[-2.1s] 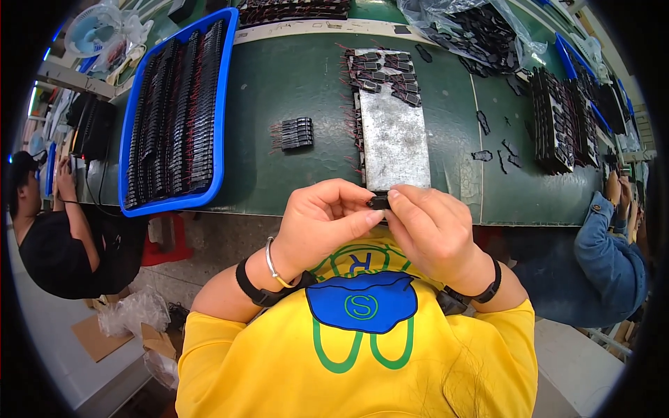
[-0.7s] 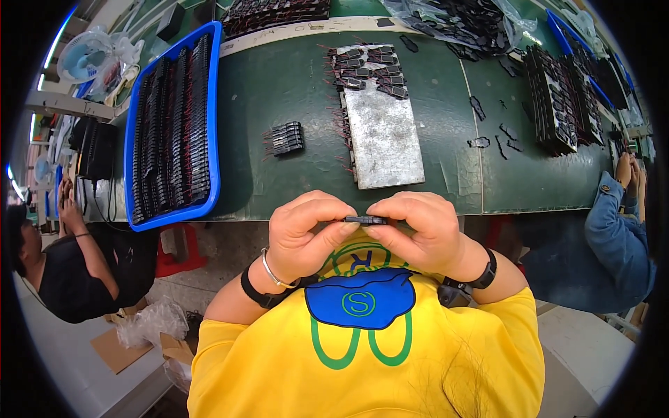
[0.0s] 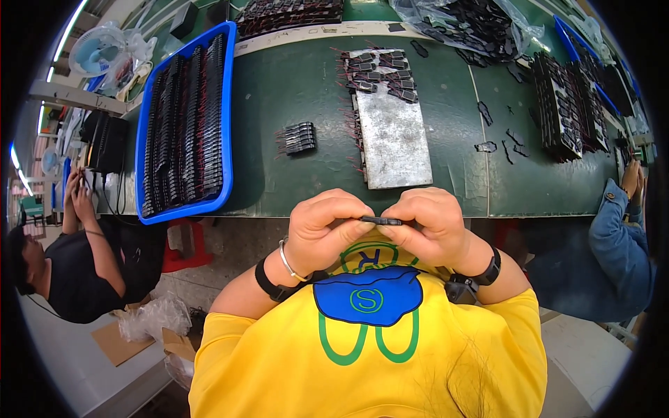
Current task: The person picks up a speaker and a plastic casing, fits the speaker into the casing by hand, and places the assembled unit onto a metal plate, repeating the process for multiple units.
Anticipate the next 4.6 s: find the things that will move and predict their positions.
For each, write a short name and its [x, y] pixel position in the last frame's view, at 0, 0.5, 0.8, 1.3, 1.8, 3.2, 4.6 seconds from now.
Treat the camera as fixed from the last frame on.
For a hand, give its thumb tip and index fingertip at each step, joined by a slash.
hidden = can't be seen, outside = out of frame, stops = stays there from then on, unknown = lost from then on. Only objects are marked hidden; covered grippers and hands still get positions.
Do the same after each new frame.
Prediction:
black speaker unit with red wires: [382, 220] [380, 225] [377, 222] [335, 204] [301, 158] stops
black speaker unit with red wires: [405, 95] [405, 95] [405, 95] [405, 95] [405, 94] [381, 198] [375, 199]
left hand: [369, 233]/[365, 214] [369, 234]/[368, 219] [370, 232]/[368, 219] [331, 214]/[330, 204] [295, 167]/[292, 158] [369, 211]/[377, 201] [363, 194]/[368, 193]
right hand: [384, 235]/[389, 223] [383, 236]/[387, 220] [383, 233]/[387, 217] [390, 211]/[398, 194] [418, 105]/[422, 92] [389, 210]/[386, 192] [392, 210]/[388, 199]

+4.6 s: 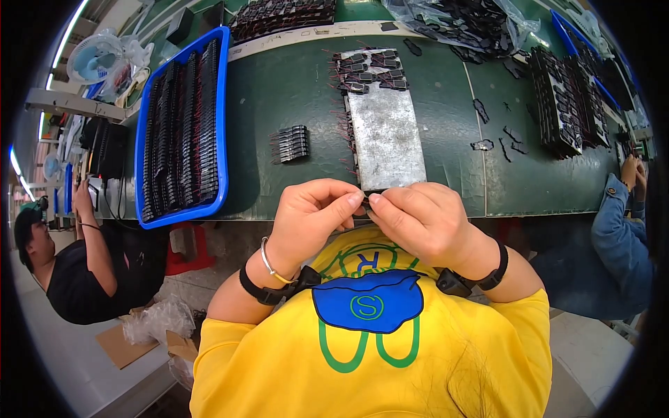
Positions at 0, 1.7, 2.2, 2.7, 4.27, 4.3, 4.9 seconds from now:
thin black plastic casing piece: [504, 149] [510, 150] [515, 143] [365, 203] stops
left hand: [357, 196]/[362, 195] [338, 193]/[344, 191] [349, 188]/[356, 189] [352, 189]/[361, 189] [351, 200]/[361, 198] [352, 201]/[362, 199] unknown
right hand: [386, 212]/[381, 201] [510, 163]/[515, 148] [507, 165]/[511, 150] [389, 213]/[386, 197] stops

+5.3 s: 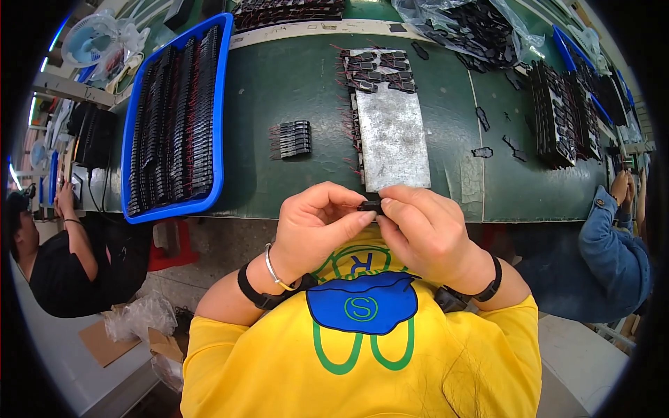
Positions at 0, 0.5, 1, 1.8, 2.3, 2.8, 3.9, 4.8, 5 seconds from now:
black speaker unit with red wires: [371, 207] [367, 217] [372, 217] [372, 215] [366, 216] [365, 206] [358, 201] [362, 204] [363, 204]
left hand: [362, 215]/[364, 202] [352, 226]/[349, 212] [356, 222]/[355, 208] [353, 221]/[353, 207] [354, 226]/[357, 212] [344, 201]/[352, 197] [335, 196]/[348, 194] [348, 212]/[350, 191] [352, 218]/[353, 193]
right hand: [387, 215]/[389, 204] [375, 232]/[375, 207] [375, 223]/[385, 213] [374, 223]/[378, 205] [372, 229]/[377, 216] [385, 193]/[372, 212] [381, 181]/[360, 211] [382, 192]/[365, 203] [383, 193]/[366, 202]

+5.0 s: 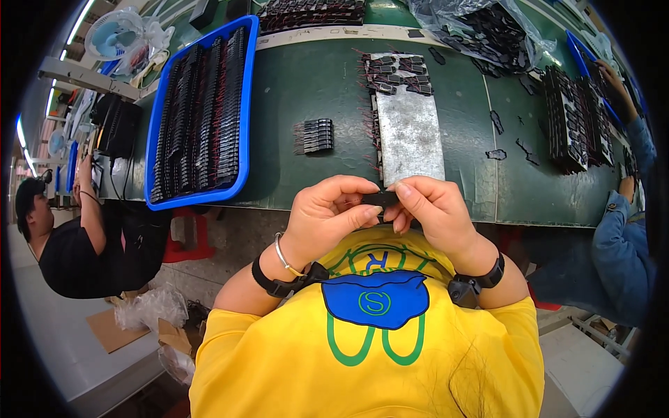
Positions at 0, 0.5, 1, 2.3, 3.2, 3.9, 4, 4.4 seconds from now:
black speaker unit with red wires: [380, 199] [379, 208] [385, 224] [380, 220] [345, 190] [318, 155] stops
left hand: [370, 211]/[371, 187] [369, 221]/[371, 200] [371, 236]/[375, 221] [374, 231]/[374, 219] [327, 203]/[333, 193] [309, 164]/[309, 155] [307, 162]/[306, 152] [309, 169]/[308, 159]
right hand: [399, 188]/[383, 197] [397, 200]/[383, 205] [389, 234]/[386, 220] [386, 232]/[389, 221] [388, 222]/[396, 217] [458, 134]/[463, 127] [448, 113]/[452, 104] [432, 102]/[435, 88]

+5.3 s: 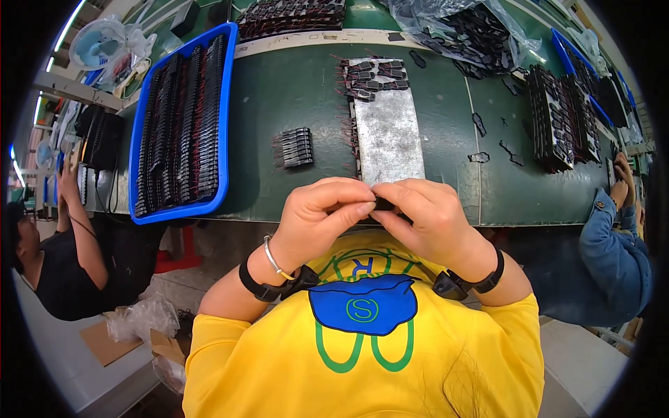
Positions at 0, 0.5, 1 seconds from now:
left hand: [365, 206]/[369, 194] [360, 208]/[365, 197] [368, 189]/[372, 196]

